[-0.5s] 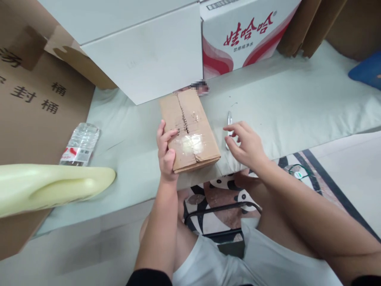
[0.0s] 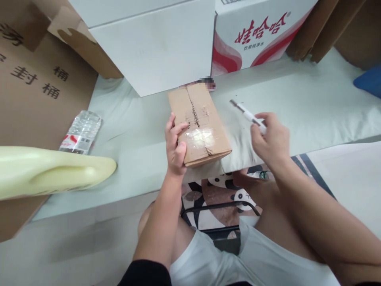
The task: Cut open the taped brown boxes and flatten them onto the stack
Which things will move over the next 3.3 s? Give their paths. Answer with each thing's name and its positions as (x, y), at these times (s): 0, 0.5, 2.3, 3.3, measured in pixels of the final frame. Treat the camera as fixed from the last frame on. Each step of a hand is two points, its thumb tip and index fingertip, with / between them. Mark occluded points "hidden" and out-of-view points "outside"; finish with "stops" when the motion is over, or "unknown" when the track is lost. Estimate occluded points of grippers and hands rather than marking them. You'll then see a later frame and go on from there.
white utility knife: (250, 117) (248, 149) (245, 156) (235, 160)
left hand: (182, 145)/(188, 127) (190, 144)/(194, 126) (190, 141)/(204, 133) (190, 141)/(203, 132)
right hand: (253, 126)/(251, 120) (255, 157)/(247, 156) (238, 174)/(239, 153) (234, 170)/(229, 159)

